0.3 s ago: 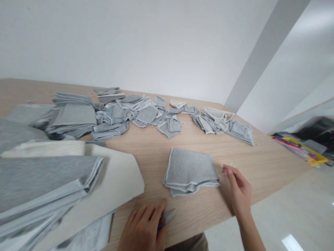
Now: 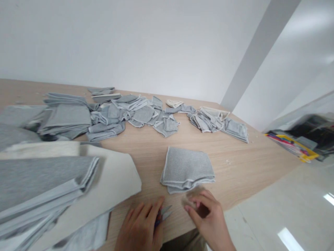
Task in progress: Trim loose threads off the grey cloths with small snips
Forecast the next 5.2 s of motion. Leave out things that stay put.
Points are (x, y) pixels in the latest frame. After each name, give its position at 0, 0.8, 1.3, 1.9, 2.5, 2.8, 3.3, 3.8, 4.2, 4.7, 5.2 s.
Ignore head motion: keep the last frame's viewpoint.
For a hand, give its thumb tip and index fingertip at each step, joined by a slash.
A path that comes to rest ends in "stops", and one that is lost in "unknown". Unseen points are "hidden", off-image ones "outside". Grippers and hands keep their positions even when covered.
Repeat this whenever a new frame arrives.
small purple thread snips: (162, 215) (163, 214) (157, 212) (149, 210) (146, 167) (158, 157) (155, 162) (151, 159) (154, 162) stops
right hand: (187, 207)/(188, 206) (227, 178)/(224, 180) (237, 163)/(231, 162) (214, 173)/(209, 165) (168, 181)/(158, 178) (169, 179)/(162, 180) (169, 178)/(163, 183) (172, 167)/(168, 170) (173, 162)/(171, 164) stops

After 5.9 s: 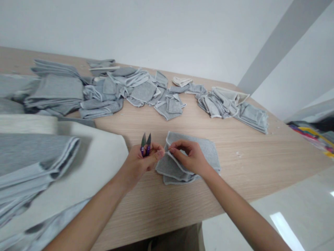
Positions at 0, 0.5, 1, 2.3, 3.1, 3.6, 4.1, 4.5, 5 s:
small purple thread snips: (146, 146) (146, 146) (145, 146) (166, 154) (172, 154) stops
left hand: (166, 152)/(163, 156) (167, 151)/(164, 155) (168, 150)/(165, 152) (169, 158)/(175, 146) (177, 159)/(180, 145) (177, 158)/(180, 149) (177, 157)/(181, 153) stops
right hand: (170, 150)/(168, 151) (166, 159)/(166, 151) (166, 154)/(166, 157) (179, 148)/(180, 147) (181, 149)/(181, 148) (181, 150)/(181, 149) (181, 150)/(180, 150) (182, 150)/(181, 151) (181, 152)/(182, 152)

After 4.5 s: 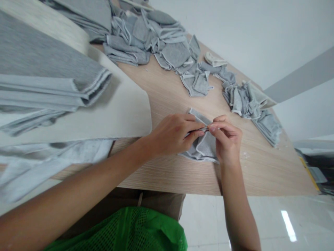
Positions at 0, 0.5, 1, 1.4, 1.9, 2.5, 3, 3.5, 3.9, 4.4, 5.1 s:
small purple thread snips: (199, 130) (198, 131) (198, 131) (198, 130) (198, 130) (191, 122) (174, 111) (174, 112) (175, 113) (175, 114) (170, 109)
left hand: (203, 133)/(205, 131) (202, 133)/(205, 130) (202, 134)/(204, 132) (202, 134)/(204, 131) (202, 134)/(204, 133) (197, 125)/(197, 120) (185, 108)/(186, 105) (185, 111)/(185, 110) (186, 114)/(185, 114) (186, 113)/(186, 115) (181, 107)/(184, 107)
right hand: (210, 128)/(210, 128) (209, 129)/(210, 130) (208, 129)/(208, 130) (209, 130)/(210, 130) (208, 131)/(209, 130) (213, 128)/(213, 127) (227, 124)/(224, 126) (270, 154)/(264, 154) (255, 162)/(247, 158) (257, 161)/(248, 157) (201, 168)/(210, 140)

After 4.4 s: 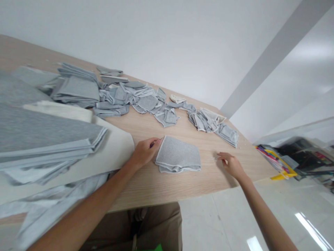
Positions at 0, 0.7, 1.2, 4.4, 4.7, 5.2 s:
small purple thread snips: (153, 144) (149, 141) (137, 147) hidden hidden hidden
folded grey cloth with white edging: (178, 154) (178, 154) (178, 150) (166, 112) stops
crumpled grey cloth bundle: (166, 116) (166, 116) (166, 116) (190, 127) (191, 126) (175, 124)
left hand: (160, 141)/(162, 142) (156, 138)/(159, 137) (144, 141)/(150, 138) unknown
right hand: (222, 161)/(217, 160) (179, 177)/(180, 154) (188, 154)/(179, 144) (201, 124)/(195, 112) (202, 124)/(196, 111) (189, 119)/(182, 106)

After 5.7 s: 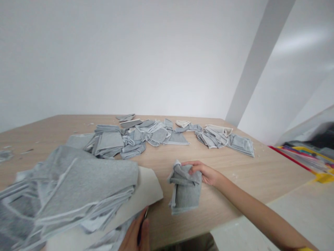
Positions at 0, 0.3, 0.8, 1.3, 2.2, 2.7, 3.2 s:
small purple thread snips: (145, 215) (145, 223) (147, 222) (148, 222) (179, 228) (186, 222) hidden
crumpled grey cloth bundle: (186, 186) (192, 198) (192, 198) (193, 197) stops
left hand: (147, 223)/(148, 209) (149, 223)/(149, 210) (152, 223)/(151, 209) (152, 224)/(151, 209) (181, 231)/(184, 213) (180, 231)/(187, 216) (179, 229)/(189, 215)
right hand: (191, 175)/(181, 168) (194, 183)/(189, 173) (186, 220)/(184, 209) (188, 219)/(183, 217) (192, 218)/(189, 218) (194, 220)/(191, 221) (195, 221)/(193, 222)

